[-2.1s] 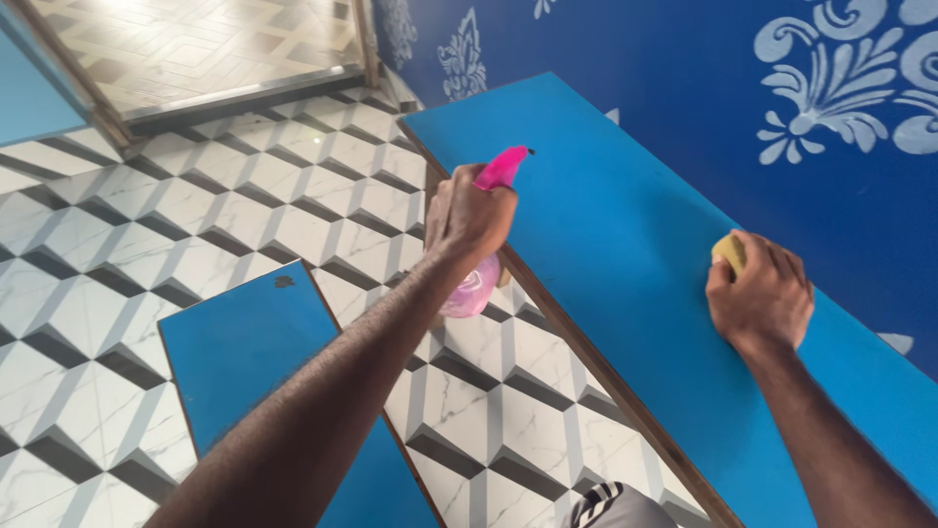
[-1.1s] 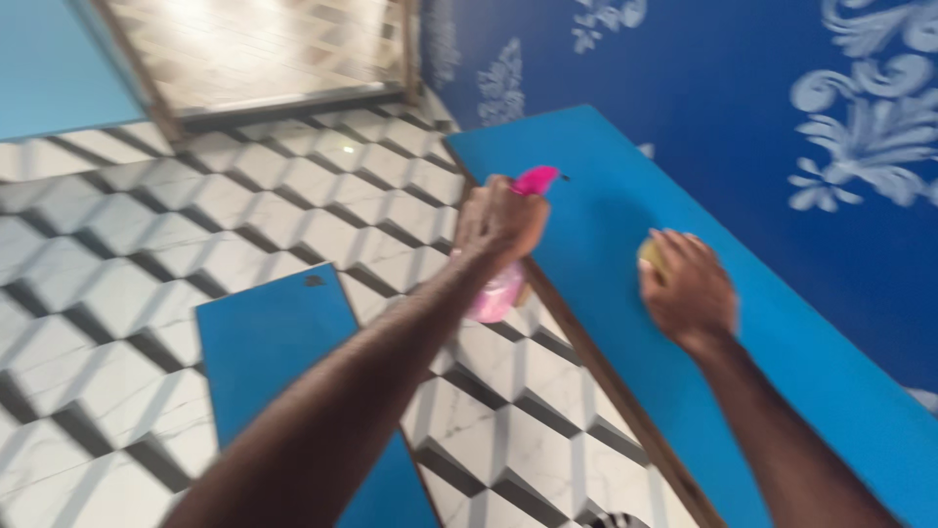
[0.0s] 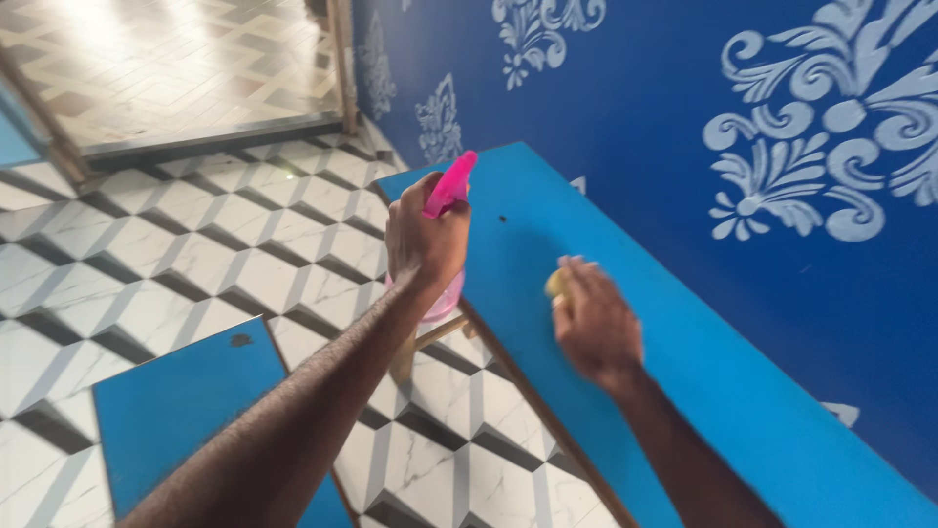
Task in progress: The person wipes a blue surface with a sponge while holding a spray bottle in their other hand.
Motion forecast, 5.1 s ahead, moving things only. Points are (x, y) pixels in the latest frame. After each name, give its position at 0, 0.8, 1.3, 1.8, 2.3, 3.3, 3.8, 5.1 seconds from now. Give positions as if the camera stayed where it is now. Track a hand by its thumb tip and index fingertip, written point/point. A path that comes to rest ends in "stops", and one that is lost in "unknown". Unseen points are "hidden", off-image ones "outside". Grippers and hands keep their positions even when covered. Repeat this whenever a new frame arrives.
pink spray bottle: (437, 242) (462, 203) (472, 202) (463, 192) (668, 267) (525, 216) (511, 216) (517, 214)
yellow sponge: (566, 290) (553, 301) (564, 279) (643, 321) outside (735, 351) (585, 277) (627, 282)
left hand: (460, 197)/(462, 191) (485, 162)/(497, 154) (485, 170)/(509, 148) (475, 158)/(491, 151) (699, 231)/(714, 226) (543, 185)/(565, 176) (525, 182)/(547, 169) (531, 185)/(549, 176)
right hand: (561, 296)/(568, 257) (544, 315)/(554, 279) (557, 292)/(572, 257) (638, 347)/(652, 311) outside (712, 356)/(723, 326) (576, 289)/(594, 257) (624, 298)/(633, 259)

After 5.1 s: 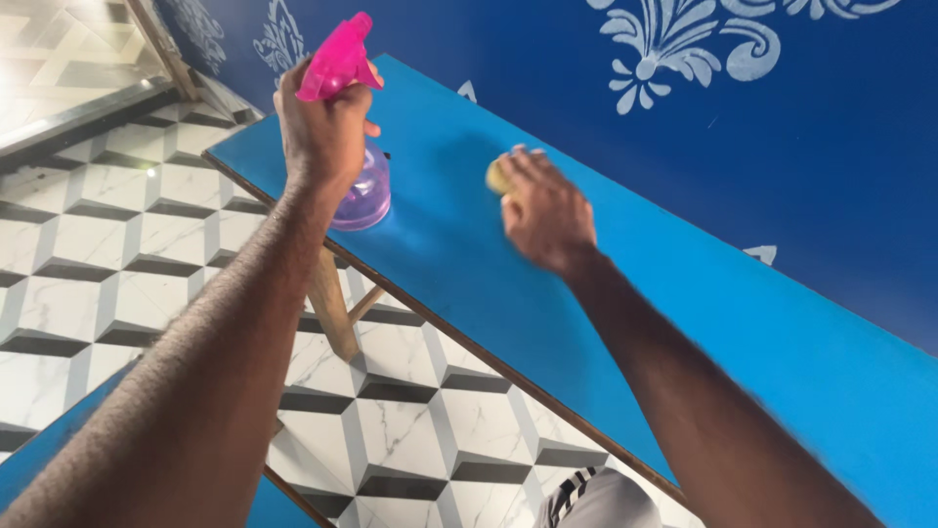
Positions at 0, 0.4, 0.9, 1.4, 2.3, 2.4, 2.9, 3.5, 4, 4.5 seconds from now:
pink spray bottle: (349, 132) (348, 125) (345, 129) (345, 133) (420, 134) (425, 139) (420, 130) (423, 134) (430, 132) (436, 131)
yellow sponge: (507, 179) (601, 176) (624, 187) (665, 207) (616, 203) (618, 204) (622, 202) (629, 203) (696, 201) (608, 217)
left hand: (350, 90)/(370, 75) (353, 81)/(370, 67) (350, 77)/(369, 61) (348, 79)/(367, 64) (438, 86)/(440, 72) (460, 87)/(446, 76) (471, 135)/(423, 108) (447, 141)/(414, 132) (458, 129)/(423, 123) (460, 137)/(426, 121)
right hand: (507, 197)/(507, 151) (594, 184)/(601, 144) (611, 203)/(617, 161) (661, 216)/(674, 172) (614, 222)/(624, 173) (618, 223)/(628, 174) (622, 221)/(633, 174) (626, 221)/(641, 173) (686, 219)/(706, 179) (612, 239)/(619, 193)

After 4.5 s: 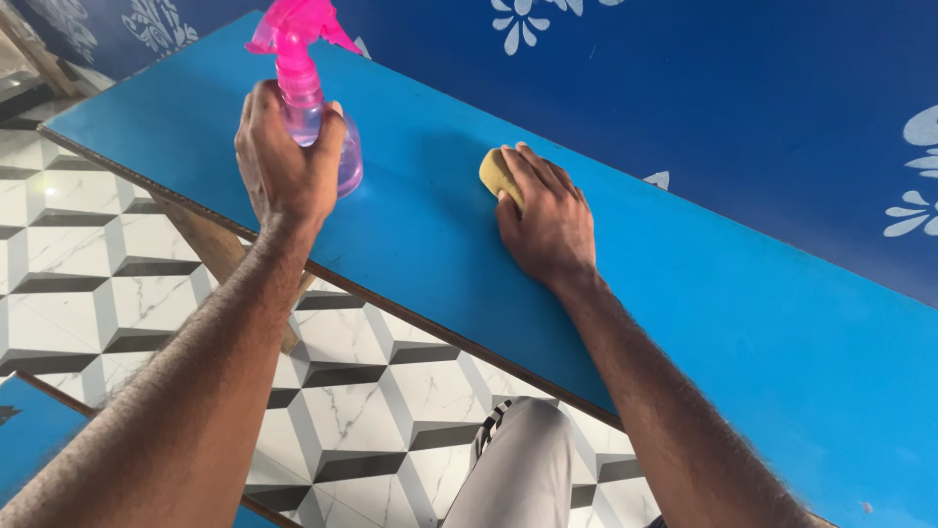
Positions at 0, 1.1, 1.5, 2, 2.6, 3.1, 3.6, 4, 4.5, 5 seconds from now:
yellow sponge: (504, 177) (532, 177) (548, 169) (543, 175) (578, 148) (542, 168) (553, 175) (555, 180) (588, 177) (550, 178)
right hand: (510, 199)/(511, 152) (538, 199)/(539, 149) (542, 187)/(545, 136) (544, 195)/(549, 159) (575, 165)/(584, 128) (542, 187)/(548, 139) (553, 198)/(564, 150) (554, 204)/(566, 157) (576, 198)/(604, 157) (551, 201)/(555, 152)

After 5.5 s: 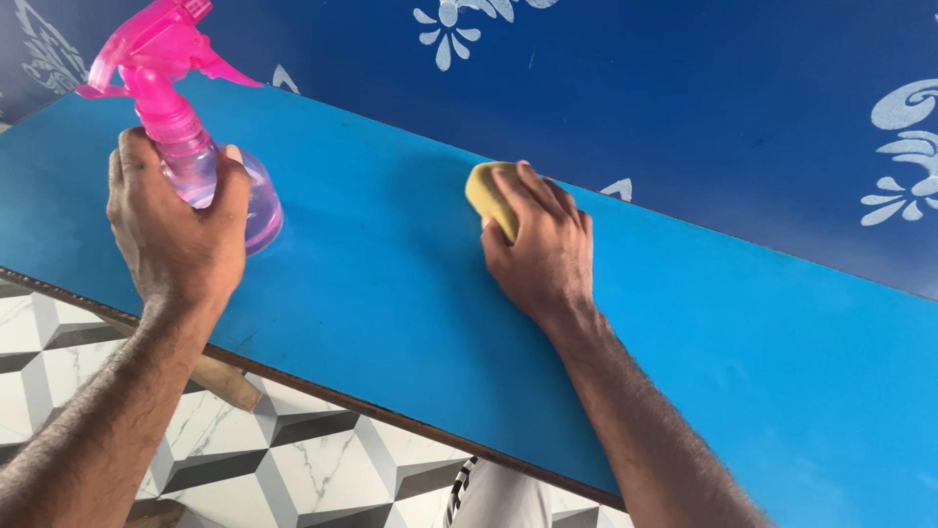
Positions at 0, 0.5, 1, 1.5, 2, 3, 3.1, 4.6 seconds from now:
yellow sponge: (497, 199) (431, 247) (417, 257) (426, 241) (437, 240) (503, 210) (447, 229) (474, 211)
right hand: (491, 228)/(496, 173) (444, 276)/(428, 225) (430, 297)/(412, 242) (437, 276)/(427, 219) (447, 274)/(439, 219) (494, 237)/(504, 182) (455, 267)/(448, 209) (475, 253)/(477, 194)

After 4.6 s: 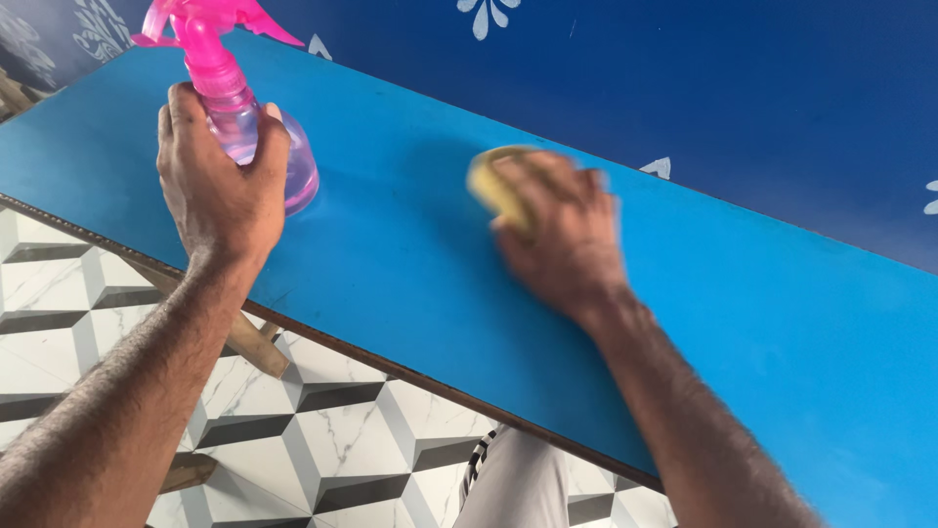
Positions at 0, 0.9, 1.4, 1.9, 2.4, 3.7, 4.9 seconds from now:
yellow sponge: (507, 188) (586, 170) (493, 199) (454, 219) (453, 220) (557, 175) (591, 169)
right hand: (506, 231)/(511, 170) (572, 202)/(590, 150) (495, 238)/(492, 178) (465, 260)/(458, 195) (455, 265)/(452, 194) (544, 207)/(556, 151) (565, 204)/(589, 148)

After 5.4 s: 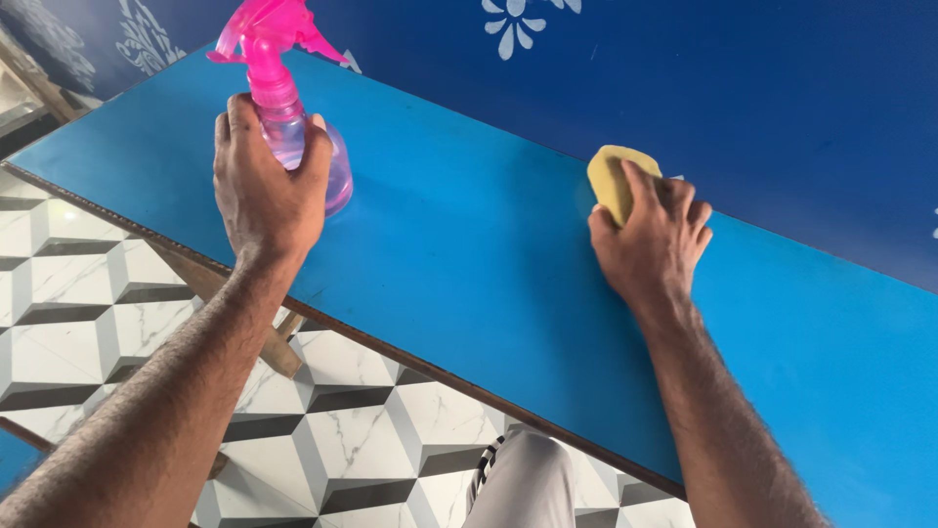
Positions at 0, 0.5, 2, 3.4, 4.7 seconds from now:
yellow sponge: (623, 183) (577, 185) (489, 213) (510, 213) (462, 228)
right hand: (600, 214)/(628, 159) (558, 221)/(572, 161) (494, 257)/(491, 193) (504, 256)/(514, 186) (471, 274)/(471, 201)

